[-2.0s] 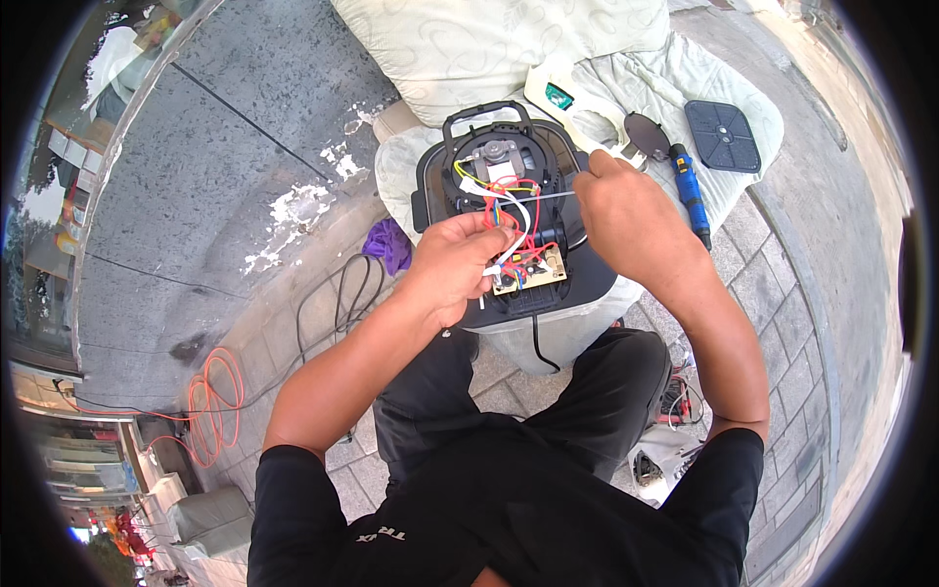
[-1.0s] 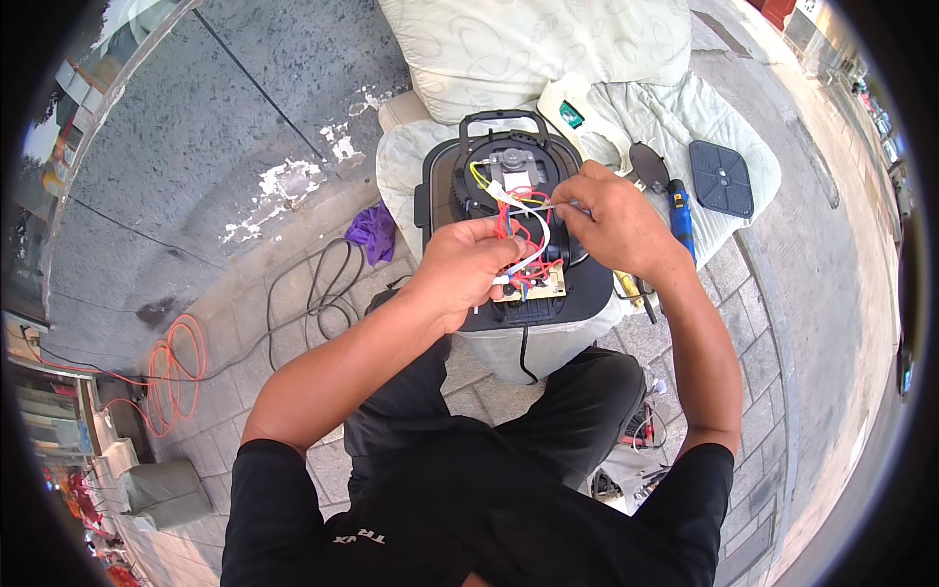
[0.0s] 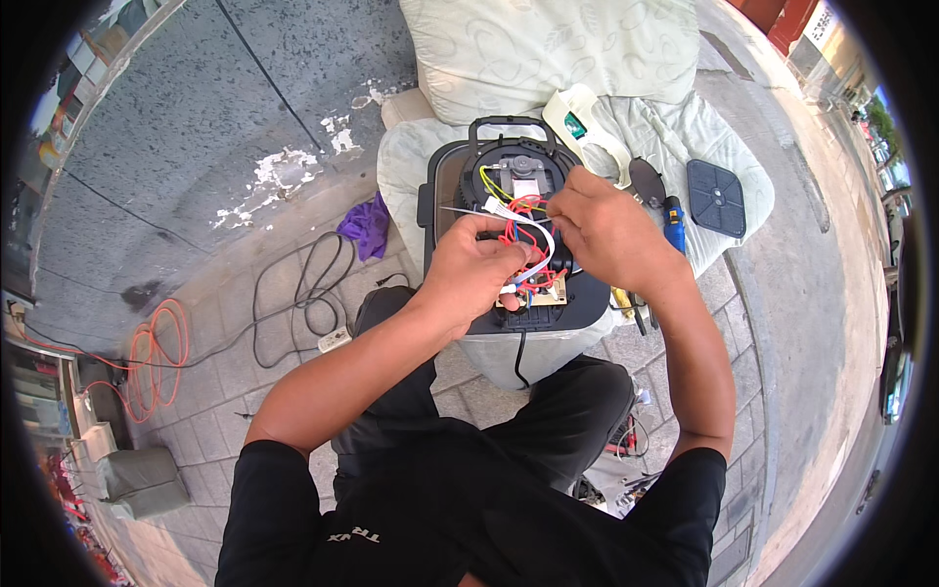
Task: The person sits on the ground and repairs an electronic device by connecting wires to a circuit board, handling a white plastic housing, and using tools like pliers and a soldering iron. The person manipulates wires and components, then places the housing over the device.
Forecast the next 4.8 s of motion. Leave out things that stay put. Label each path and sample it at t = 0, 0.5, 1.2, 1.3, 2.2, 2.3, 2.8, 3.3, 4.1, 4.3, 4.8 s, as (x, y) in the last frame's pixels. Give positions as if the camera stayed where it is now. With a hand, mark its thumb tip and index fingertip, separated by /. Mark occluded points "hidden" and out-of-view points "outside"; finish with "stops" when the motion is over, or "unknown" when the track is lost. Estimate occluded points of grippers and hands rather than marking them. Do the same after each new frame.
white zip tie: (502, 217) (510, 232) (514, 237) (515, 236) (574, 226) (578, 223) (581, 220) (584, 226) (582, 227) (572, 228) (560, 229)
right hand: (564, 222)/(565, 217) (565, 226)/(560, 214) (552, 224)/(542, 218) (554, 222)/(544, 217) (611, 214)/(606, 205) (613, 214)/(610, 205) (607, 212)/(601, 202) (601, 222)/(597, 213) (599, 223)/(594, 215) (589, 224)/(585, 216) (578, 226)/(574, 219)

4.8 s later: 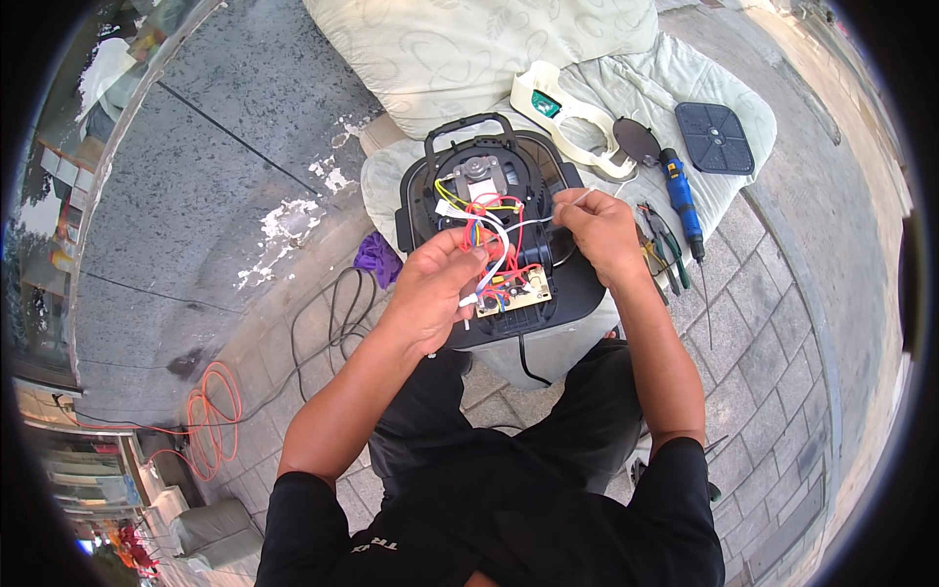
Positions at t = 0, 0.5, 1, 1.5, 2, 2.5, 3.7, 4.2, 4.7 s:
white zip tie: (537, 220) (570, 196) (567, 215) (547, 221) (514, 232) hidden (506, 202) (521, 212) (522, 213)
bundle of red and colored wires with white ribbon cable: (487, 239) (489, 238) (493, 237) (495, 236) (492, 240) (445, 241) (494, 235) stops
left hand: (485, 248)/(493, 242) (486, 249)/(495, 242) (496, 246)/(503, 239) (493, 241)/(503, 244) (454, 258)/(463, 254) (418, 213)/(423, 202) (457, 217)/(463, 200) (480, 272)/(477, 255) (480, 263)/(478, 245)
right hand: (560, 210)/(556, 204) (612, 180)/(610, 173) (609, 197)/(611, 183) (577, 210)/(579, 199) (537, 215)/(537, 209) (476, 223)/(480, 227) (513, 196)/(511, 202) (542, 195)/(540, 204) (540, 199)/(536, 207)

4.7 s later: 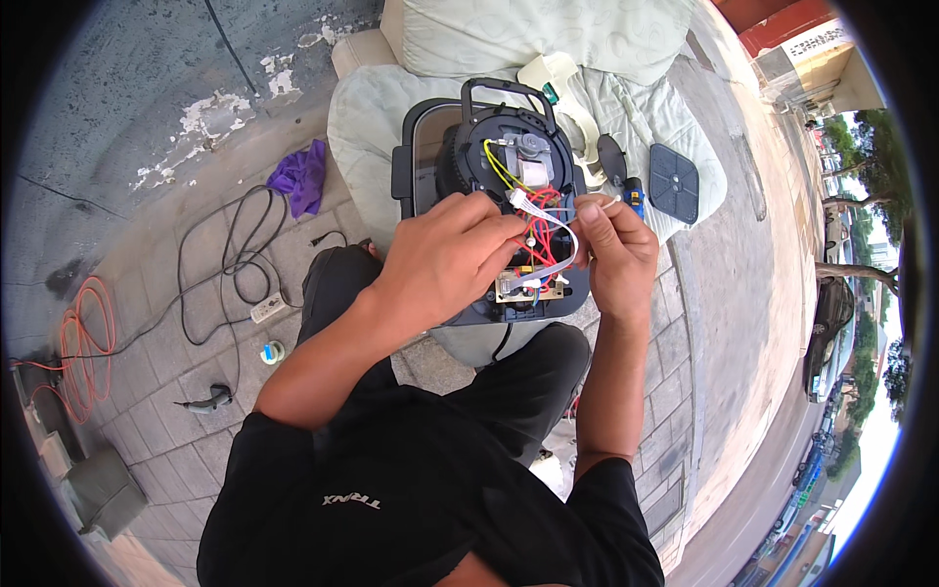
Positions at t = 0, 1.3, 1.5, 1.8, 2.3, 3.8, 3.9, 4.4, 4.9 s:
white zip tie: (562, 210) (548, 226) (539, 213) (541, 217) (549, 229) (519, 228) (529, 229) (592, 213) (554, 214)
left hand: (510, 246)/(517, 228) (508, 214)/(507, 229) (508, 223)/(507, 234) (521, 232)/(523, 233) (530, 240)/(533, 231) (527, 231)/(522, 235) (530, 231)/(526, 238) (530, 232)/(534, 236) (534, 233)/(538, 238)
right hand: (589, 208)/(577, 210) (568, 213)/(556, 211) (558, 211)/(546, 210) (553, 208)/(538, 208) (555, 202)/(540, 205) (550, 211)/(530, 206) (561, 214)/(538, 209) (641, 203)/(630, 190) (556, 207)/(542, 199)

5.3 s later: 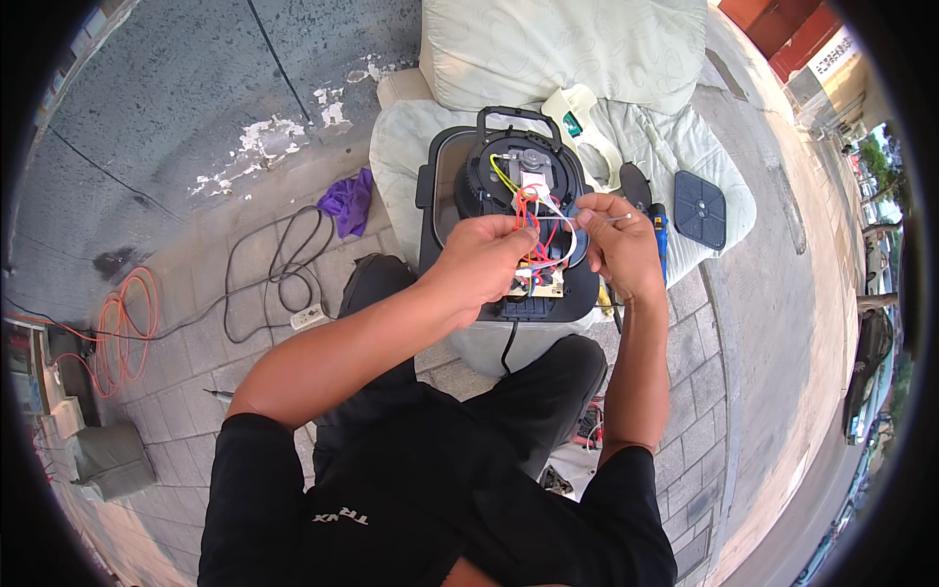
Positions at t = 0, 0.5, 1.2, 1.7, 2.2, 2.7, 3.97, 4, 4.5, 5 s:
white zip tie: (559, 219) (553, 210) (571, 190) (560, 191) (559, 197) (554, 198) (545, 191) stops
left hand: (539, 226)/(548, 237) (533, 227)/(539, 237) (497, 237)/(508, 240) (498, 232)/(501, 217) (511, 202)/(513, 196) (525, 202)/(530, 194) (527, 202)/(536, 198) stops
right hand: (580, 215)/(575, 207) (523, 204)/(533, 229) (523, 210)/(535, 230) (520, 216)/(525, 231) (524, 212)/(526, 226) (579, 197)/(556, 194) (559, 204)/(563, 190) (559, 204)/(563, 190) (552, 206)/(557, 192) (554, 227)/(558, 202)

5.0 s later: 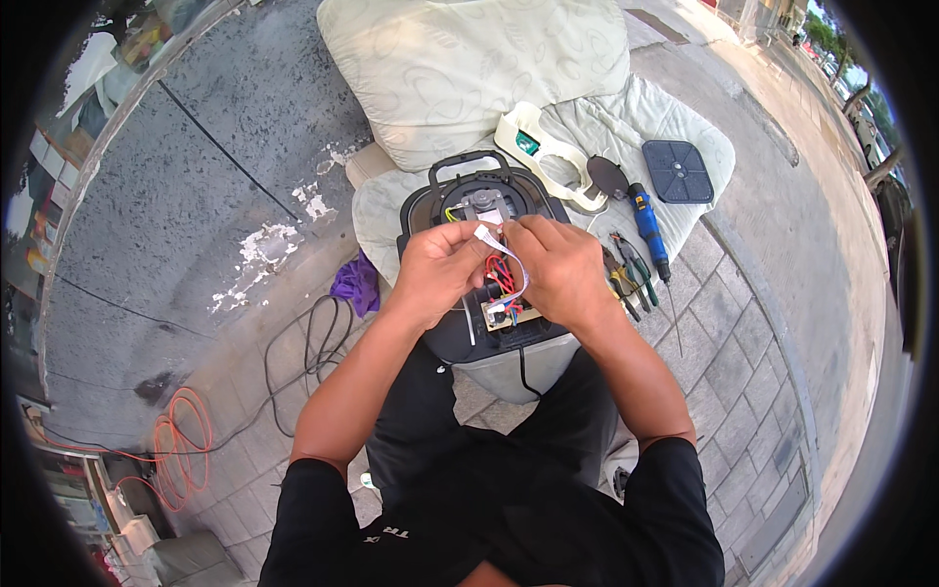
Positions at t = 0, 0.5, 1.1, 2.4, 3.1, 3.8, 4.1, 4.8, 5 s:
white zip tie: (499, 227) (489, 224) (496, 233) (506, 241) (503, 239) (530, 221) (518, 210) (503, 215) (508, 210)
left hand: (492, 236)/(502, 234) (487, 240)/(493, 230) (493, 248)/(493, 242) (497, 254)/(492, 250) (498, 259)/(500, 249) (499, 267)/(498, 260) (472, 271)/(472, 263) (472, 255)/(477, 249) (463, 259)/(469, 250)
right hand: (522, 255)/(516, 232) (500, 229)/(506, 237) (502, 233)/(509, 245) (526, 216)/(524, 228) (509, 239)/(508, 247) (579, 173)/(576, 192) (567, 180)/(559, 188) (534, 159)/(523, 172) (530, 158)/(521, 172)

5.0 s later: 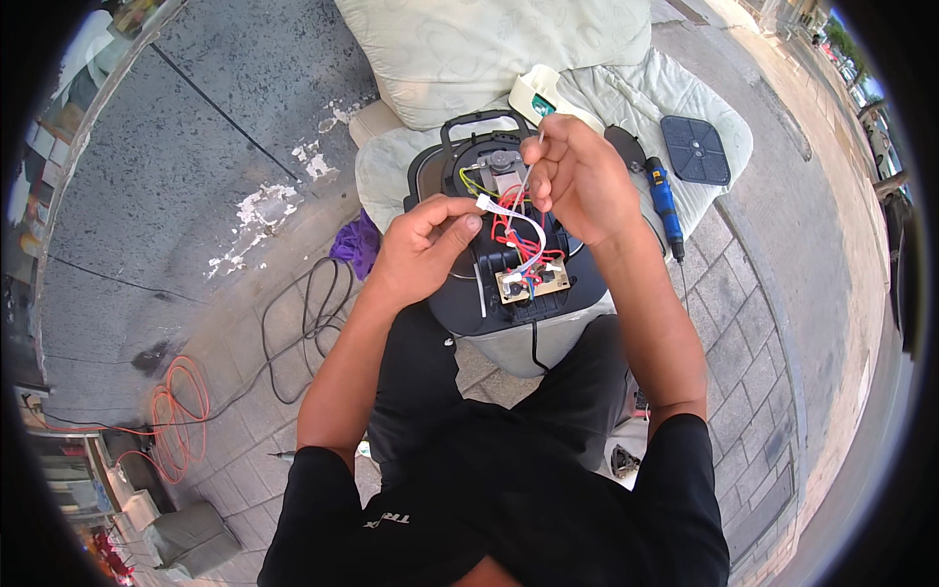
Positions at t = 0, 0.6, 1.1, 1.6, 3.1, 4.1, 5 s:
white zip tie: (528, 173) (486, 186) (490, 212) (553, 189) (604, 174) (489, 219) (489, 219)
bundle of red and colored wires with white ribbon cable: (512, 229) (513, 237) (518, 240) (518, 228) (518, 228) (496, 243) (506, 236)
left hand: (475, 224)/(482, 215) (491, 236)/(495, 231) (497, 243)/(497, 237) (420, 223)/(430, 214) (430, 274)/(429, 263) (471, 259)/(478, 214) (474, 236)/(480, 221)
right hand: (555, 119)/(545, 134) (493, 120)/(478, 129) (486, 108)/(476, 115) (608, 143)/(590, 135) (559, 198)/(562, 206) (519, 283)/(510, 255) (643, 289)/(639, 277)

